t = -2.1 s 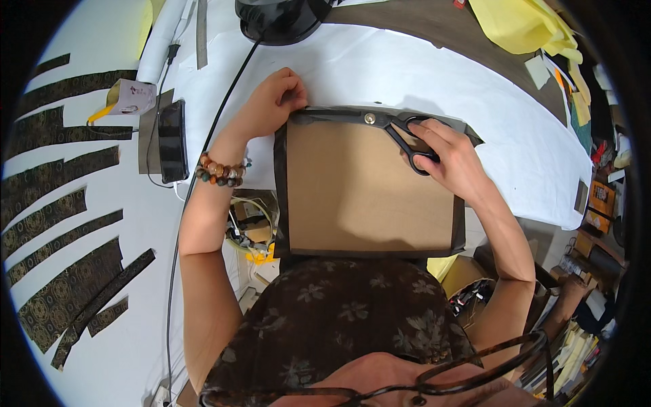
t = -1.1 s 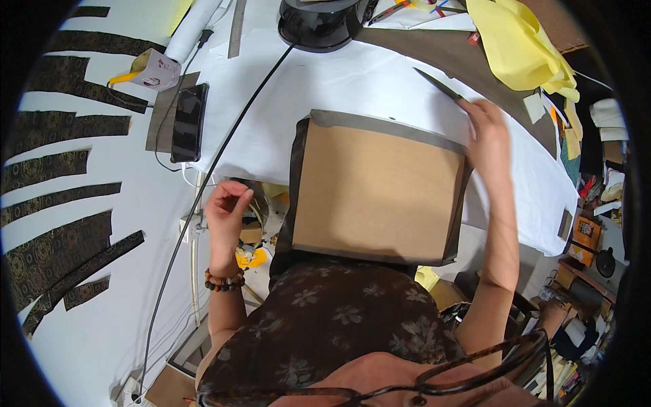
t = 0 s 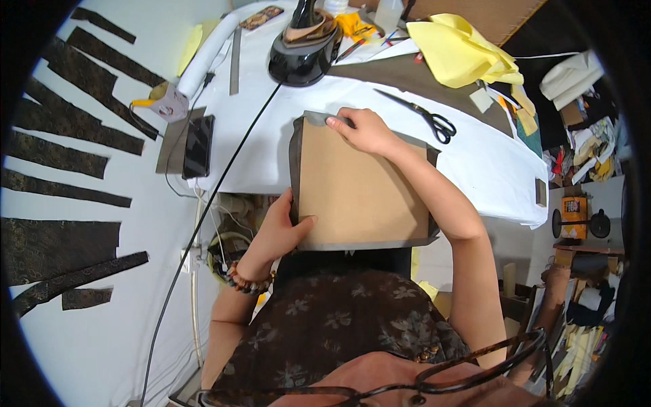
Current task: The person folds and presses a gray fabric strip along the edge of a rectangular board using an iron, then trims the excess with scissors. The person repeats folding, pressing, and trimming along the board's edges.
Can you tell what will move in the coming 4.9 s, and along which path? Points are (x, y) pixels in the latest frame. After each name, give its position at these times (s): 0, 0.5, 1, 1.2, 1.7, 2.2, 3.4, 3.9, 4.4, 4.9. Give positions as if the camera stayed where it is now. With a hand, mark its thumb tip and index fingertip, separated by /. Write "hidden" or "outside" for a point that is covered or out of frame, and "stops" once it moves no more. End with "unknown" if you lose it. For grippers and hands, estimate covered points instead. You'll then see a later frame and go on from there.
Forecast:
brown board covered in gray fabric: (361, 186) (375, 205) (424, 223) (431, 238) (441, 250) (433, 248) (434, 260) (429, 261) (426, 251) (420, 254)
left hand: (315, 220)/(312, 191) (418, 44)/(424, 105) (450, 80)/(423, 130) (479, 113)/(444, 159) (482, 132)/(454, 177) (471, 129)/(444, 174) (474, 156)/(443, 183) (473, 161)/(442, 174) (463, 149)/(437, 168) (459, 154)/(434, 170)
right hand: (329, 121)/(342, 126) (405, 99)/(392, 83) (440, 163)/(441, 162) (489, 168)/(450, 187) (482, 183)/(470, 202) (463, 195)/(453, 208) (459, 194)/(457, 213) (457, 176)/(453, 195) (470, 175)/(434, 203) (461, 191)/(460, 218)

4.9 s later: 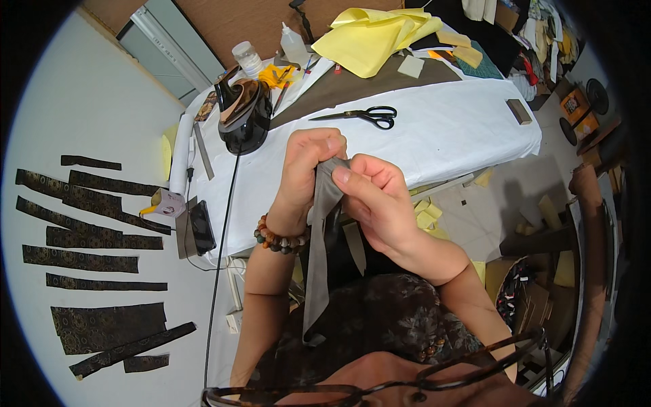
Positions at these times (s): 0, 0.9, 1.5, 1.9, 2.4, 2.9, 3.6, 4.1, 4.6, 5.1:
brown board covered in gray fabric: (322, 239) (324, 237) (312, 232) stops
left hand: (332, 143)/(325, 167) (335, 164)/(330, 170) (281, 125)/(308, 151) (306, 140)/(321, 153) (308, 152)/(314, 157) (294, 147)/(308, 154) (306, 146)/(305, 148) (279, 135)/(295, 152) (267, 137)/(291, 153) (278, 136)/(299, 152)
right hand: (338, 172)/(355, 193) (341, 173)/(349, 188) (326, 154)/(322, 192) (314, 178)/(325, 211) (320, 190)/(333, 213) (323, 165)/(323, 190) (311, 161)/(322, 173) (306, 169)/(316, 182) (309, 159)/(309, 184) (316, 153)/(319, 168)

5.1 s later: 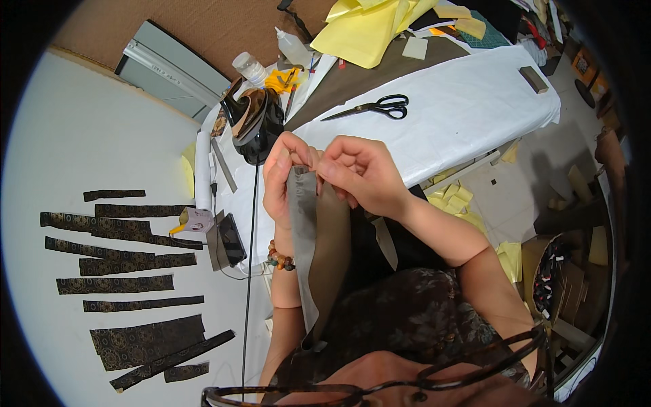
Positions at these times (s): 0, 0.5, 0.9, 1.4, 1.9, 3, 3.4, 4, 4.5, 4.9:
brown board covered in gray fabric: (321, 247) (321, 246) (323, 243) (323, 241) (319, 237) (316, 230) (314, 232) (327, 231) (349, 217) (341, 221)
left hand: (276, 153)/(303, 163) (277, 151)/(305, 169) (290, 141)/(306, 136) (286, 141)/(306, 135) (287, 133)/(309, 136) (280, 123)/(301, 128) (278, 124)/(300, 132) (275, 124)/(303, 135) (275, 102)/(304, 133) (282, 104)/(294, 140)
right hand: (316, 165)/(324, 178) (306, 177)/(328, 192) (306, 174)/(330, 192) (306, 162)/(338, 183) (310, 159)/(325, 193) (308, 166)/(326, 196) (302, 179)/(321, 199) (313, 157)/(331, 186) (313, 152)/(321, 175) (317, 166)/(333, 184)

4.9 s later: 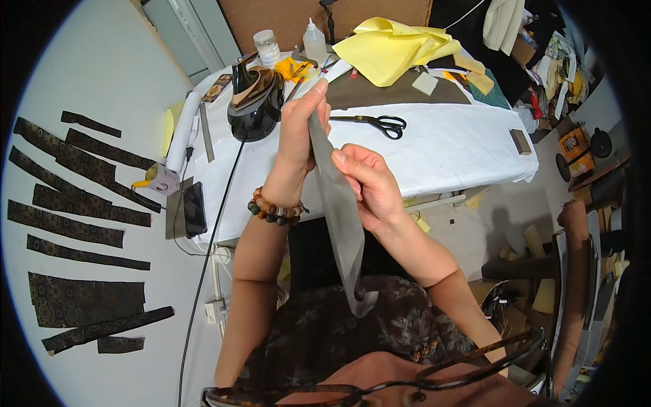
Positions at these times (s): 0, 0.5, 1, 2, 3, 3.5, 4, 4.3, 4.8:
black tailor's scissors: (369, 120) (369, 120) (369, 120) (376, 124) (342, 154) (349, 146) (369, 107) stops
brown board covered in gray fabric: (342, 209) (336, 210) (291, 205) (340, 185) stops
left hand: (321, 84)/(316, 121) (323, 91)/(321, 124) (257, 82)/(267, 118) (293, 166)/(280, 154) (289, 164)/(286, 170) (288, 164)/(285, 167) (283, 160)/(282, 161) (282, 162)/(280, 159) (288, 182)/(279, 173)
right hand: (337, 150)/(346, 172) (333, 140)/(337, 171) (335, 140)/(343, 116) (407, 133)/(398, 123) (367, 171)/(357, 147) (376, 160)/(368, 142) (326, 127)/(323, 121) (289, 149)/(298, 136) (296, 144)/(298, 139)

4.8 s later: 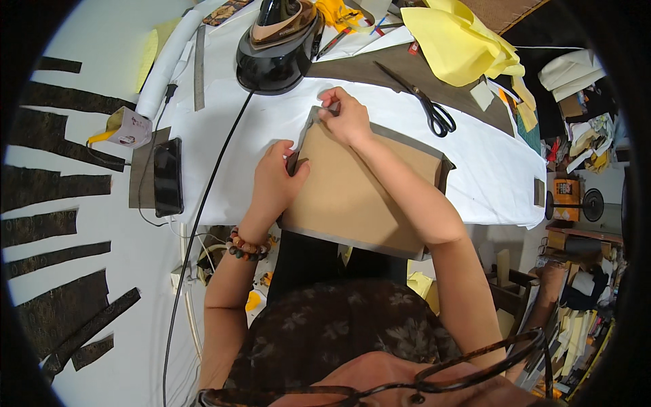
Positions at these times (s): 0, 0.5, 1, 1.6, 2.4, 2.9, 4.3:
brown board covered in gray fabric: (364, 185) (362, 184) (357, 163) (398, 193) (381, 180) (403, 208) (447, 238)
left hand: (303, 163)/(292, 146) (317, 222)/(320, 213) (304, 222)/(296, 197) (341, 200)/(331, 177) (353, 203)/(336, 168) (352, 215)/(340, 169) (398, 273)/(416, 261)
right hand: (321, 111)/(324, 104) (344, 115)/(348, 112) (451, 81)/(448, 62) (388, 218)/(368, 218) (418, 245)/(409, 240) (455, 180)/(507, 157) (481, 210)/(454, 221)

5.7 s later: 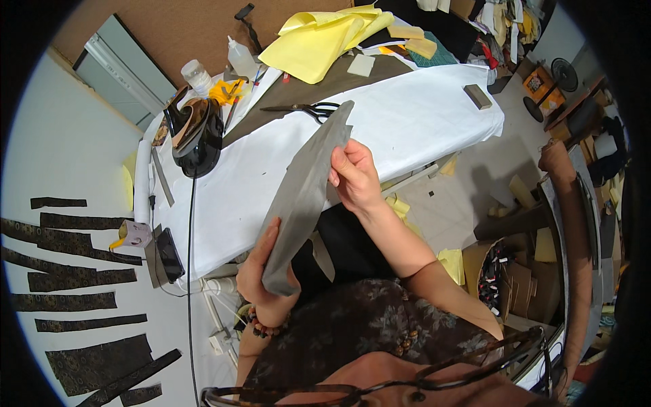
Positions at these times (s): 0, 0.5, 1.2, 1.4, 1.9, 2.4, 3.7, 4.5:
brown board covered in gray fabric: (308, 193) (302, 198) (259, 187) (260, 188) (276, 204) (276, 210) (220, 191) (209, 199)
left hand: (282, 246)/(272, 228) (299, 246)/(280, 223) (230, 210)/(222, 198) (207, 216)/(196, 201) (207, 216)/(191, 202) (207, 218)/(189, 204) (181, 226)/(157, 227) (148, 235)/(154, 235)
right hand: (336, 144)/(324, 155) (311, 204)/(308, 215) (311, 195)/(306, 200) (318, 155)/(339, 116) (333, 154)/(329, 143) (332, 157)/(326, 150) (177, 236)/(171, 236) (167, 240)/(162, 236)

